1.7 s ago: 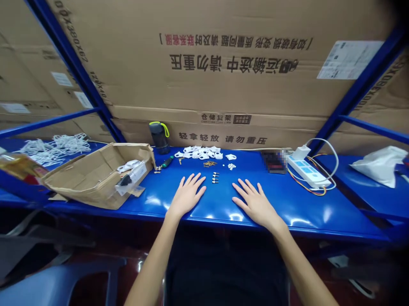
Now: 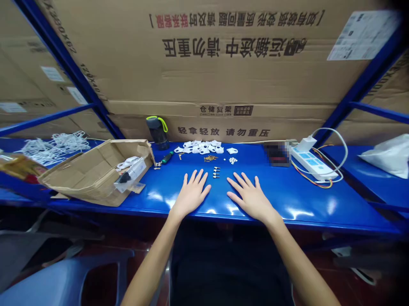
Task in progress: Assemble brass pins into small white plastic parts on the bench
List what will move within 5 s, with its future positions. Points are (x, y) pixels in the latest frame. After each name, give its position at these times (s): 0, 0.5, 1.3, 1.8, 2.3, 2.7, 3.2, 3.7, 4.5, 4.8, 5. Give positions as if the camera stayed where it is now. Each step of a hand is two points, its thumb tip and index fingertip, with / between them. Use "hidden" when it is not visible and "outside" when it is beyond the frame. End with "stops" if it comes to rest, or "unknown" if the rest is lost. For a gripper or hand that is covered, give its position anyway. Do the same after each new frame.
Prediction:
bunch of brass pins with white collars: (216, 173) (216, 173) (216, 173) (216, 173) (216, 173) (215, 173) (215, 173) (210, 172) (197, 168) stops

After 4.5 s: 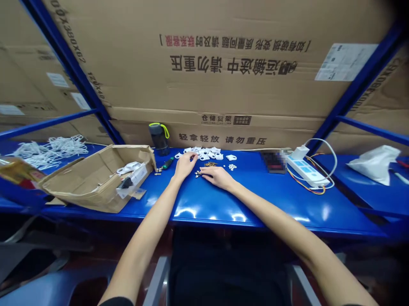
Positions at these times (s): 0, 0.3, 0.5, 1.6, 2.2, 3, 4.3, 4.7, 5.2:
brass pin: hidden hidden hidden (217, 175) (222, 173) (224, 170) stops
left hand: (197, 155)/(199, 156) (207, 162)/(208, 163) (209, 167)/(208, 167) (211, 166)/(211, 167) (221, 173)/(220, 174) (223, 171)/(222, 169) stops
right hand: (203, 176)/(198, 174) (229, 167)/(225, 166) (236, 169)/(232, 167) (234, 170)/(232, 171) (233, 171)/(231, 171) (228, 171)/(227, 173) (233, 172)/(231, 172) (230, 171)/(230, 170) (229, 172)/(229, 171)

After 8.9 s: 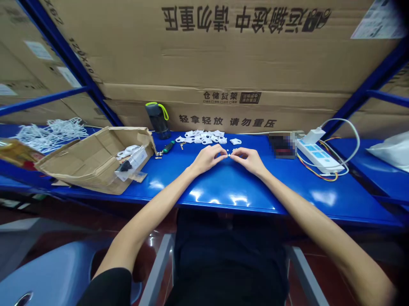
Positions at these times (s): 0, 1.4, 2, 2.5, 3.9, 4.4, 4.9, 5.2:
brass pin: (228, 156) (226, 170) stops
small white plastic collar: (229, 156) (226, 170) (223, 169) stops
left hand: (227, 157)/(226, 156) (226, 172)/(223, 171) (219, 152)/(216, 155) (211, 151)/(211, 150) (213, 150)/(213, 151) (214, 150)/(213, 150) (221, 150)/(220, 151) (224, 154)/(224, 153)
right hand: (230, 156)/(231, 158) (228, 170)/(228, 170) (226, 169)/(226, 169) (239, 155)/(236, 153) (239, 154)/(237, 155) (239, 154)/(237, 155) (235, 152)/(233, 152) (233, 152)/(230, 152)

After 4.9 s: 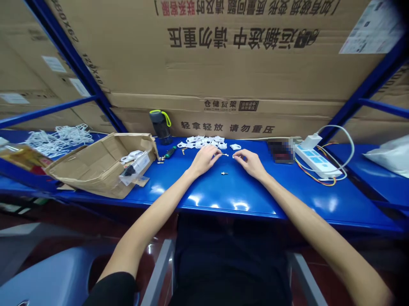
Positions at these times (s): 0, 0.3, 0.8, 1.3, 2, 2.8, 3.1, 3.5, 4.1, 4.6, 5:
left hand: (221, 155)/(221, 156) (224, 159)/(224, 158) (225, 160)/(225, 160) (229, 162)/(232, 162) (226, 157)/(227, 156) (228, 161)/(229, 160) (228, 162)/(229, 160) (227, 159)/(228, 159) stops

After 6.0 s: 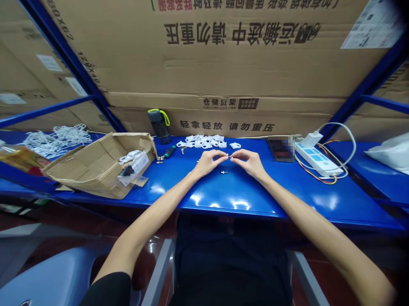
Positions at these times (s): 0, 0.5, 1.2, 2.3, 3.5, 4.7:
brass pin: (229, 157) (229, 158) (228, 160) (225, 165) (224, 169) (224, 169)
small white plastic collar: (230, 157) (230, 158) (228, 160) (225, 165) (222, 169) (222, 169)
left hand: (228, 158)/(229, 157) (228, 159)/(228, 158) (228, 160)/(228, 160) (225, 166)/(224, 165) (222, 168)/(221, 168) (216, 157)/(215, 156)
right hand: (231, 159)/(231, 158) (230, 159)/(231, 159) (230, 160)/(229, 160) (229, 165)/(228, 166) (228, 170)/(226, 171) (237, 158)/(235, 159)

